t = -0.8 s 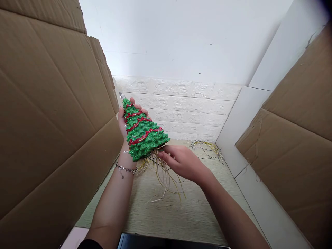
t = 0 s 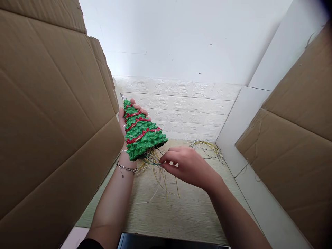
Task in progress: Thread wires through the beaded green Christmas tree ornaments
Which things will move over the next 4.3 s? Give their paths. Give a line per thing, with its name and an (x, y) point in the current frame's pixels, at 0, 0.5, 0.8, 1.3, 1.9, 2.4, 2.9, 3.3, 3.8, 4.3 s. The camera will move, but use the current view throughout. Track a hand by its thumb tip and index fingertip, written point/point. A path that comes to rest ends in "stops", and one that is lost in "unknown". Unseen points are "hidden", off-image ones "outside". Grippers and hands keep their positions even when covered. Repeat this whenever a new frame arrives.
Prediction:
green Christmas tree ornament with red garlands and dangling wires: (140, 133) (136, 134) (146, 139) (159, 139) (153, 137) (153, 134) (154, 134) (153, 133) (148, 135) (160, 136)
left hand: (123, 106)/(132, 101) (117, 107)/(129, 100) (128, 103)/(141, 102) (152, 105)/(151, 108) (150, 109)/(149, 104) (149, 108)/(152, 109) (155, 109)/(150, 108) (144, 106)/(144, 104) (135, 106)/(140, 102) (151, 108)/(150, 102)
right hand: (163, 164)/(162, 167) (161, 163)/(173, 171) (166, 152)/(174, 160) (171, 153)/(173, 155) (170, 151)/(174, 156) (177, 143)/(179, 149) (166, 147)/(181, 149) (163, 150)/(179, 153) (156, 158)/(159, 156) (159, 156)/(155, 139)

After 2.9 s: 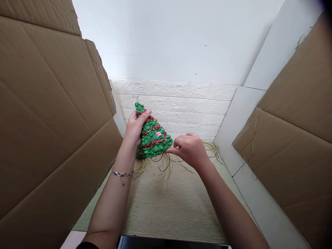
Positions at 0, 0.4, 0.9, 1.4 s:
left hand: (151, 110)/(147, 109) (140, 108)/(140, 105) (131, 108)/(137, 103) (147, 110)/(146, 103)
right hand: (163, 148)/(178, 150) (160, 151)/(176, 154) (153, 159)/(157, 158) (156, 157)/(153, 141)

